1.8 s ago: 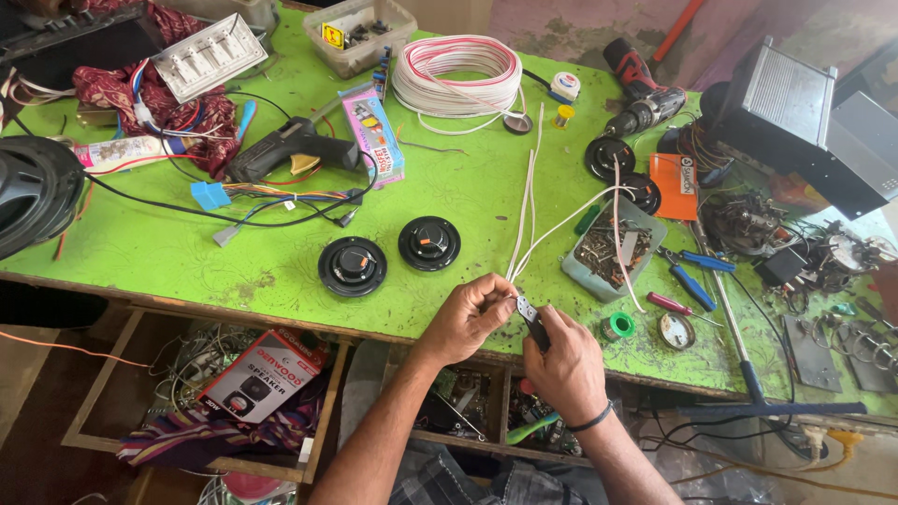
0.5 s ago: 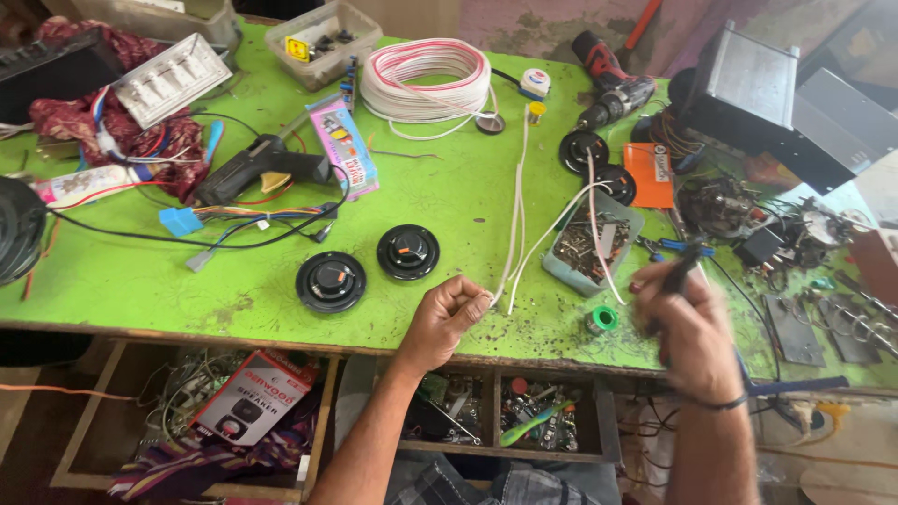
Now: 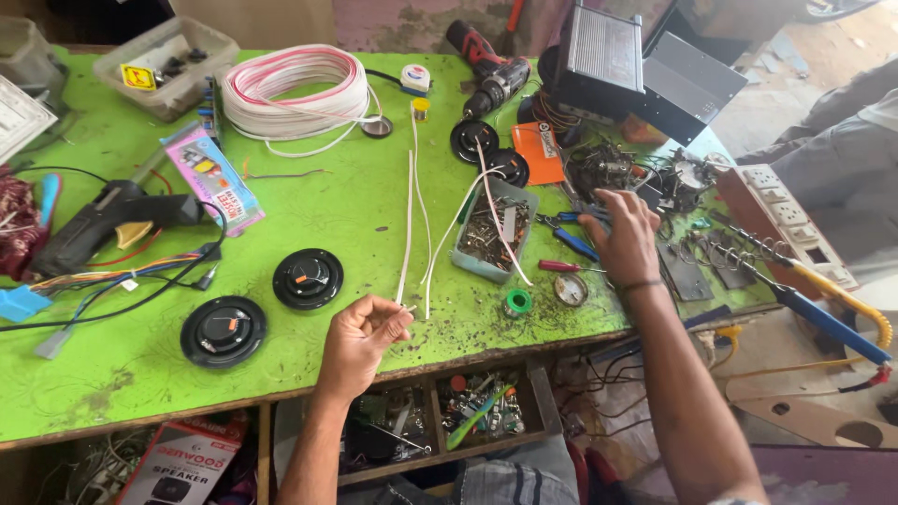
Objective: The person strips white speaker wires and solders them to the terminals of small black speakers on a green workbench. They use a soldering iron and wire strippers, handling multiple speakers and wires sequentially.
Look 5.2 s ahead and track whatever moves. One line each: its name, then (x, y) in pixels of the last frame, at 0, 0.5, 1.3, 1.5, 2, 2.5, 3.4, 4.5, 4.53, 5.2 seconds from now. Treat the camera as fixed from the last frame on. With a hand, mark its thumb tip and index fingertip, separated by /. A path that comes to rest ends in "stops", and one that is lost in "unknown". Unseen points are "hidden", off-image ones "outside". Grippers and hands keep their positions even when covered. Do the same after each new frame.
small round flux tin: (570, 289) (586, 269) (430, 306) (428, 307) (429, 306) (423, 302) (539, 262) (574, 283) stops
small black round speaker: (307, 278) (307, 278) (307, 278) (307, 278) (307, 278) (307, 278) (307, 278) (364, 232) (396, 229) (455, 310)
short white speaker wire: (410, 231) (396, 229) (392, 225) (392, 225) (392, 226) (391, 227) (391, 227) (384, 271) (384, 271) (408, 231)
left hand: (409, 319)/(410, 317) (413, 314)/(412, 314) (404, 309)/(401, 309) (404, 310)/(402, 308) (402, 308)/(403, 308) (407, 314)/(409, 313) (409, 316)/(410, 319) (413, 306)/(410, 312) (408, 301)/(408, 308) (361, 318)/(374, 324)
right hand: (580, 218)/(595, 190) (573, 286)/(601, 253) (427, 328)/(443, 288) (428, 328)/(441, 289) (431, 325)/(443, 287) (435, 312)/(432, 286) (522, 280)/(552, 260) (377, 265)/(370, 208) (401, 261)/(400, 200) (444, 341)/(460, 304)

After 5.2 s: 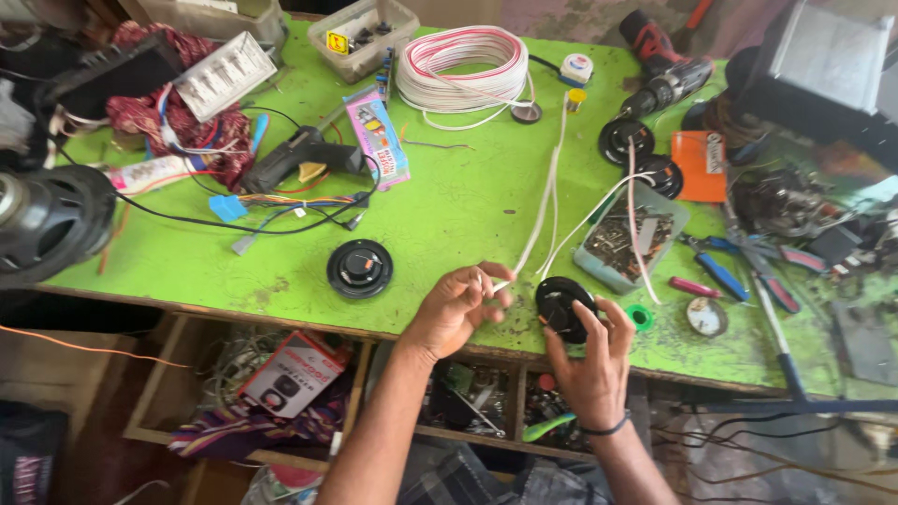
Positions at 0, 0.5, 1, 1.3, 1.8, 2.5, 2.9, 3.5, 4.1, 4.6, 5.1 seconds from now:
small black round speaker: (565, 307) (567, 308) (567, 305) (549, 297) stops
short white speaker wire: (542, 217) (531, 204) (519, 192) stops
blue-handled soldering iron: hidden hidden hidden hidden hidden hidden hidden outside outside (800, 480) (776, 444)
left hand: (478, 289)/(487, 298) (482, 271)/(485, 272) (526, 287)/(526, 275) (528, 298)/(511, 301) (523, 291)/(508, 294) stops
right hand: (547, 334)/(574, 303) (550, 333)/(584, 311) (553, 331)/(607, 297) (533, 327)/(584, 287) (592, 359)/(633, 318) (582, 365)/(598, 337) (673, 366)/(697, 352) (630, 331)/(646, 302) outside outside/(868, 496) (794, 456)/(803, 456)

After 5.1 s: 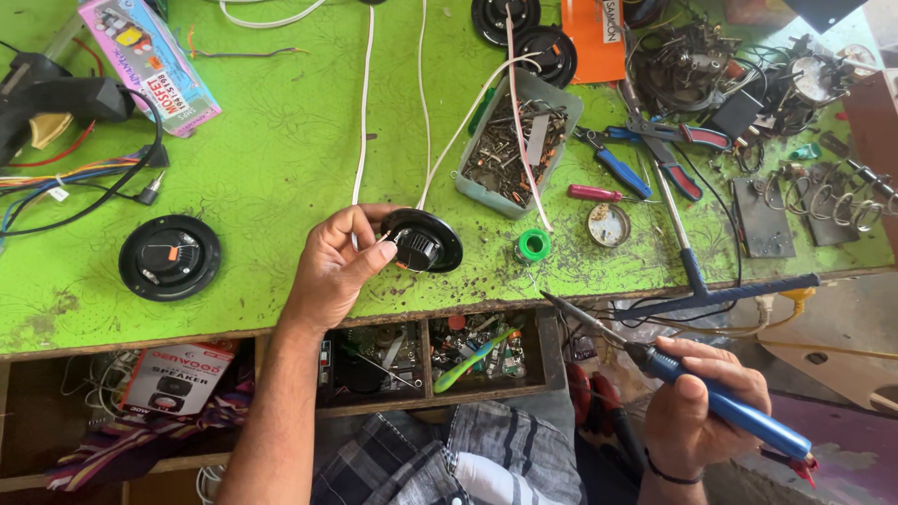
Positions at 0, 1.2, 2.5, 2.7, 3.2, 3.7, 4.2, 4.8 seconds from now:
blue-handled soldering iron: (673, 373) (663, 361) (518, 305) (517, 303) (517, 303) (526, 310) (515, 311) (644, 373)
right hand: (691, 382)/(700, 372) (682, 370)/(691, 358) (508, 319)/(526, 298) (506, 316)/(524, 295) (501, 317)/(519, 296) (512, 323)/(531, 304) (498, 324)/(517, 306) (635, 387)/(663, 368)

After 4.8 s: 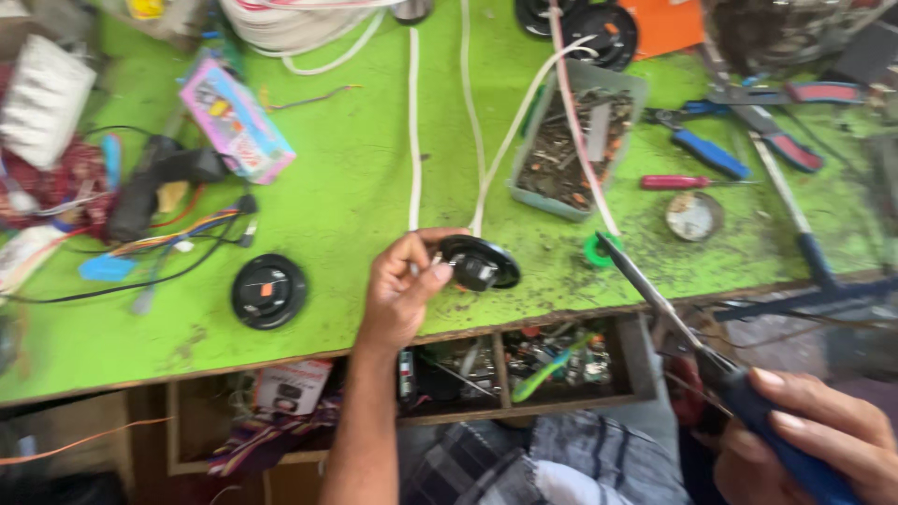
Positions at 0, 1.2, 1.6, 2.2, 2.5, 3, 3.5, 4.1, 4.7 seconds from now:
blue-handled soldering iron: (744, 397) (737, 394) (737, 391) (740, 396) (599, 387) (558, 361) (580, 369) (639, 397) (526, 256)
right hand: (736, 410)/(772, 388) (743, 398)/(763, 392) (743, 397)/(766, 389) (752, 408)/(784, 400) (603, 398)/(630, 382) (550, 367)/(570, 353) (582, 381)/(605, 366) (602, 412)/(630, 406) (478, 301)/(479, 281)

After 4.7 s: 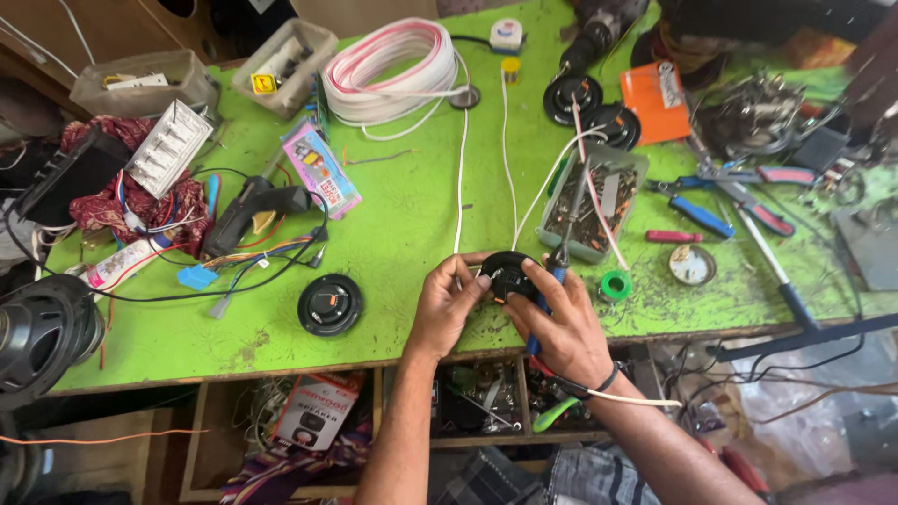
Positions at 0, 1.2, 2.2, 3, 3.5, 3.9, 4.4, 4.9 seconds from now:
small black round speaker: (511, 278) (516, 301) (519, 314) stops
short white speaker wire: (460, 187) (457, 202) (455, 213) (465, 218) stops
blue-handled soldering iron: (553, 283) (546, 279) (561, 293) (561, 298) (561, 298) (579, 326) (778, 416) (735, 393)
left hand: (486, 278)/(472, 289) (513, 316)/(506, 303) (510, 330)/(506, 324) (508, 336)/(504, 331) stops
right hand: (510, 320)/(513, 301) (525, 323)/(519, 304) (536, 338)/(539, 321) (536, 348)/(540, 324) (535, 350)/(540, 325) (567, 359)/(557, 337) (805, 430)/(814, 414) (746, 401)/(757, 392)

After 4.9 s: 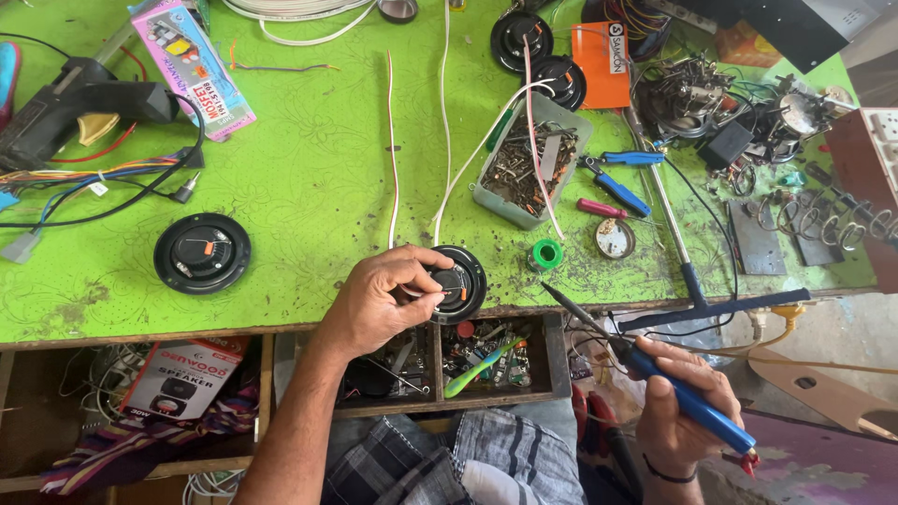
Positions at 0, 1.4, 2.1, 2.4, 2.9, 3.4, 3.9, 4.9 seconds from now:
blue-handled soldering iron: (648, 366) (647, 360) (573, 367) (567, 365) (564, 363) stops
right hand: (659, 375)/(665, 366) (653, 368)/(661, 356) (587, 382)/(599, 355) (578, 375)/(589, 352) (576, 373)/(585, 348) (571, 370)/(580, 346) stops

